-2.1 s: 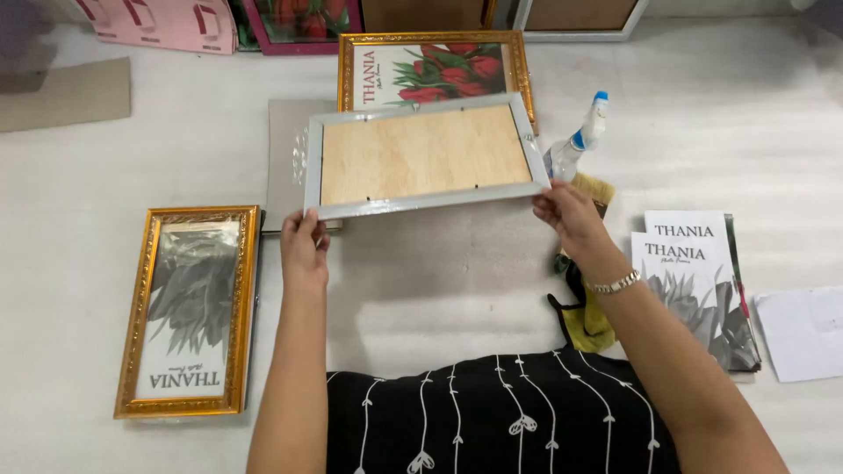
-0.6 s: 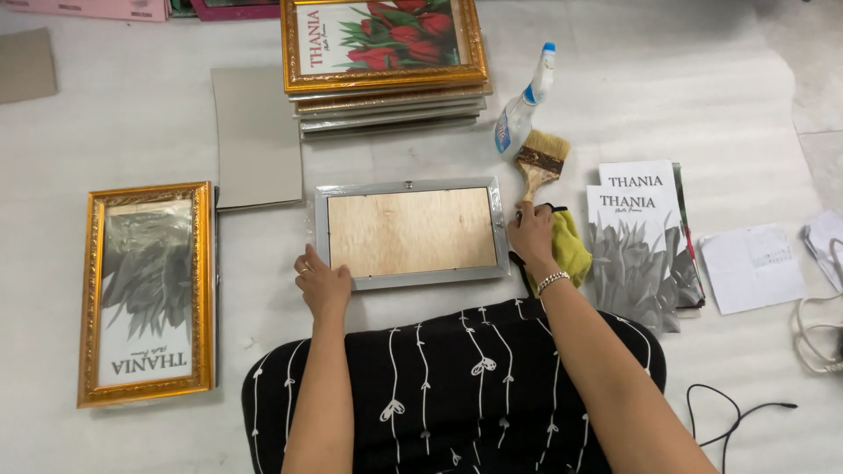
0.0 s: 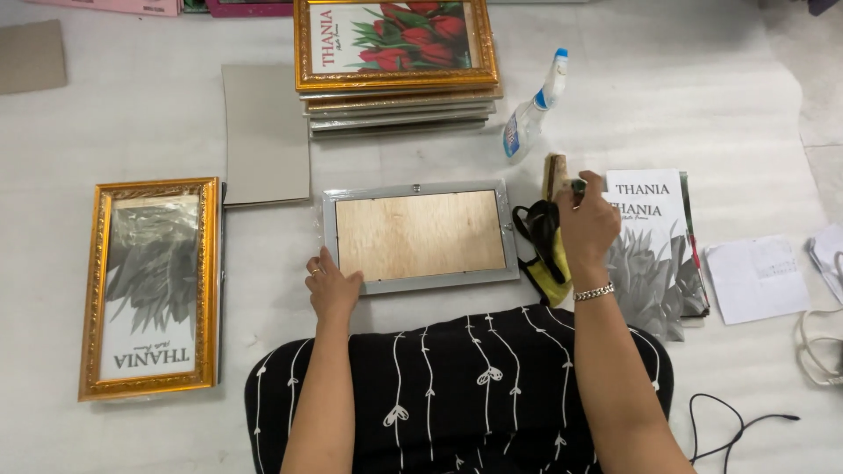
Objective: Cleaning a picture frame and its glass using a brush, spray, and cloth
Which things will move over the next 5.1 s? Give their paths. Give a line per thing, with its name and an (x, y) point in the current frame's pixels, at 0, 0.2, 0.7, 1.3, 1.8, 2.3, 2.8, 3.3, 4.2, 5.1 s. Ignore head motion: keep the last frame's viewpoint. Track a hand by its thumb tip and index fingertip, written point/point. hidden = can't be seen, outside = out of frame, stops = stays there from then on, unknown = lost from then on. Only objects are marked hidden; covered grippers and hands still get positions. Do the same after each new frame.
wide paintbrush with green-tipped handle: (562, 184) (557, 185) (497, 206) (503, 209) (532, 216) (525, 236) (517, 218) (527, 214) (438, 251) (521, 247)
yellow cloth with black trim: (545, 250) (545, 250) (542, 253) (579, 229) stops
left hand: (357, 274)/(322, 251) (357, 273)/(322, 251) (355, 274)/(320, 252) (356, 275)/(321, 254) (356, 275)/(321, 254) (356, 271)/(320, 251) (357, 273)/(325, 255) (350, 262)/(320, 255) (285, 260)/(284, 262) (285, 259)/(286, 262)
right hand: (569, 189)/(582, 175) (567, 193)/(582, 196) (516, 244)/(535, 221) (499, 225)/(478, 205) (518, 217)/(521, 208) (506, 241)/(523, 236) (498, 213)/(503, 204) (509, 218)/(521, 211) (428, 266)/(428, 250) (519, 264)/(535, 248)

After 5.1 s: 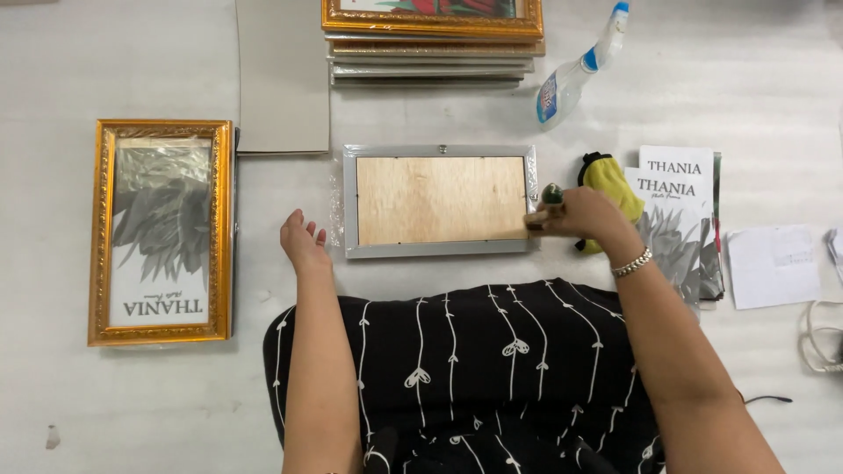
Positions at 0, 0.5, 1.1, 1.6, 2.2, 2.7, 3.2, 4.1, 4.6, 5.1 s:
wide paintbrush with green-tipped handle: (544, 215) (391, 177) (387, 207) (391, 170) (486, 212) (474, 198) (444, 196) (423, 128) (403, 158) (385, 167)
left hand: (296, 210)/(295, 213) (295, 210)/(298, 212) (300, 206)/(305, 209) (306, 209)/(310, 211) (308, 207)/(314, 208) (310, 205)/(318, 206) stops
right hand: (541, 232)/(557, 217) (383, 179)/(377, 156) (377, 202)/(375, 192) (397, 177)/(385, 161) (480, 224)/(473, 206) (470, 205)/(464, 186) (442, 196)/(435, 175) (415, 139)/(415, 118) (390, 162)/(394, 148) (376, 170)/(378, 151)

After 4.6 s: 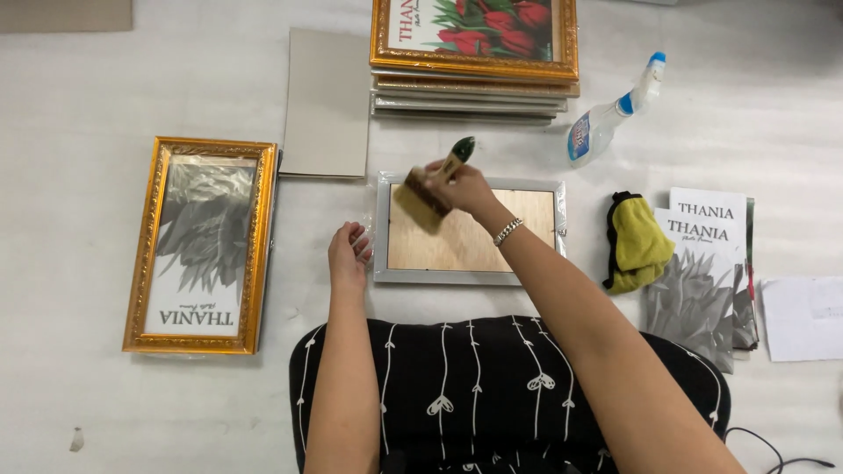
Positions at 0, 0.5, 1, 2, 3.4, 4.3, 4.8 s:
wide paintbrush with green-tipped handle: (435, 184) (417, 192) (495, 190) (579, 218) (479, 251) (557, 181) (518, 172)
right hand: (422, 188)/(426, 174) (408, 195)/(410, 176) (490, 189)/(494, 170) (564, 225)/(578, 224) (475, 253)/(472, 231) (559, 189)/(564, 177) (514, 177)/(520, 164)

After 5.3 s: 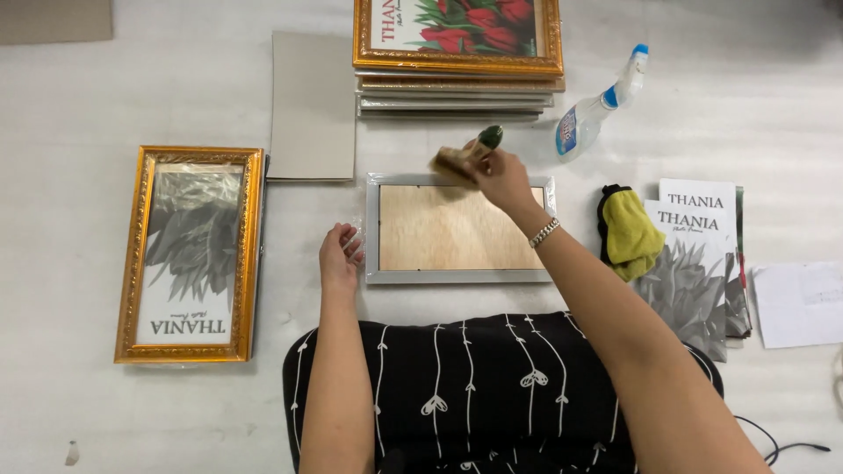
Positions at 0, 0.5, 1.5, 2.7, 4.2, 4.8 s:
wide paintbrush with green-tipped handle: (464, 159) (435, 151) (514, 185) (485, 224) (592, 222) (509, 228)
left hand: (337, 224)/(347, 225) (338, 224)/(346, 226) (336, 224)/(345, 226) (329, 226)/(338, 226) (320, 224)/(331, 224) (321, 224)/(331, 224)
right hand: (456, 164)/(468, 159) (427, 157)/(442, 153) (516, 183)/(523, 169) (484, 226)/(495, 221) (593, 232)/(592, 209) (513, 232)/(506, 215)

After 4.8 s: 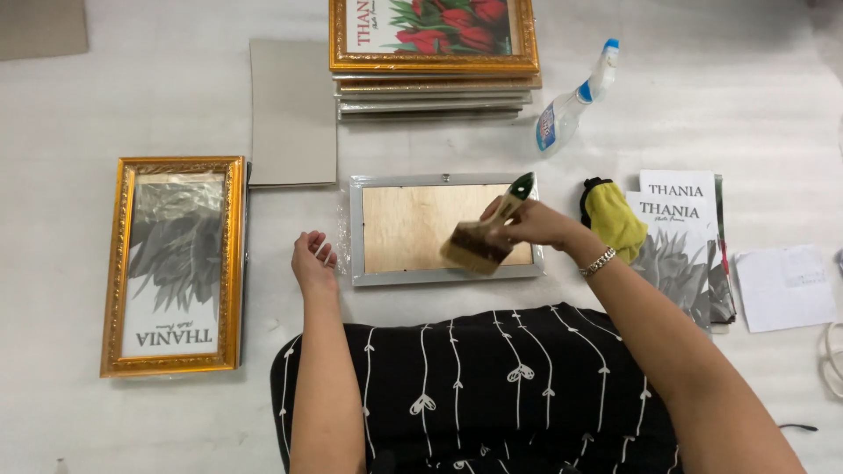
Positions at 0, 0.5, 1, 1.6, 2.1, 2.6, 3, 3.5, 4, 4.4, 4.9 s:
wide paintbrush with green-tipped handle: (487, 229) (448, 216) (413, 202) (383, 241) (514, 198) (571, 198) (563, 203) stops
left hand: (302, 233)/(313, 232) (304, 235)/(315, 234) (304, 234)/(315, 235) (305, 232)/(316, 232) (308, 232)/(320, 233) (303, 236)/(314, 237) (315, 235)/(320, 238) (353, 238)/(347, 234) (362, 234)/(350, 232) (364, 225)/(349, 225) (360, 226)/(346, 225)
right hand: (491, 233)/(485, 216) (454, 221)/(450, 200) (415, 210)/(413, 187) (383, 244)/(378, 230) (520, 216)/(500, 196) (579, 216)/(555, 199) (547, 221)/(543, 207) (528, 221)/(538, 212) (528, 221)/(540, 223) (530, 223)/(539, 224) (519, 220)/(536, 212)

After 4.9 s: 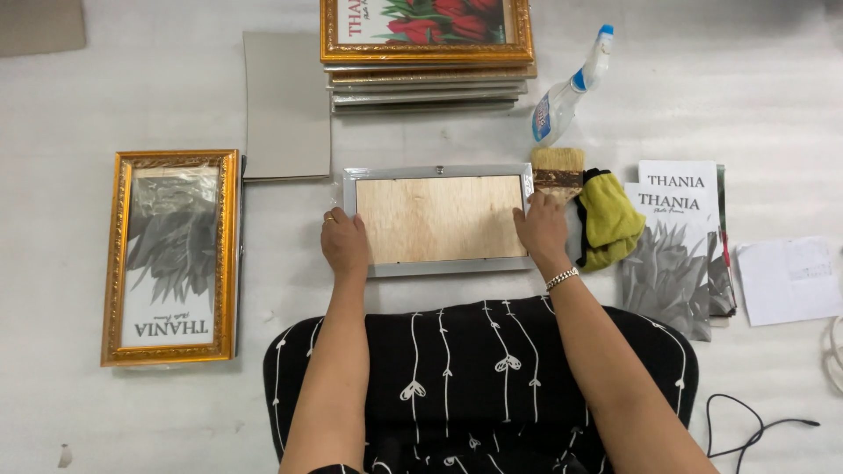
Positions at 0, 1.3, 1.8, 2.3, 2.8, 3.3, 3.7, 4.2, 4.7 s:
left hand: (356, 218)/(343, 217) (397, 254)/(398, 254) (409, 279)/(400, 251) (379, 245)/(354, 231) (375, 249)/(349, 228) (375, 249)/(347, 226) (376, 248)/(347, 223) (369, 247)/(350, 228) (367, 249)/(351, 232)
right hand: (516, 211)/(534, 203) (487, 253)/(486, 253) (498, 184)/(498, 175) (482, 180)/(484, 173) (399, 195)/(402, 172) (396, 184)/(403, 181) (422, 194)/(423, 172) (531, 234)/(525, 226) (529, 236)/(522, 226)

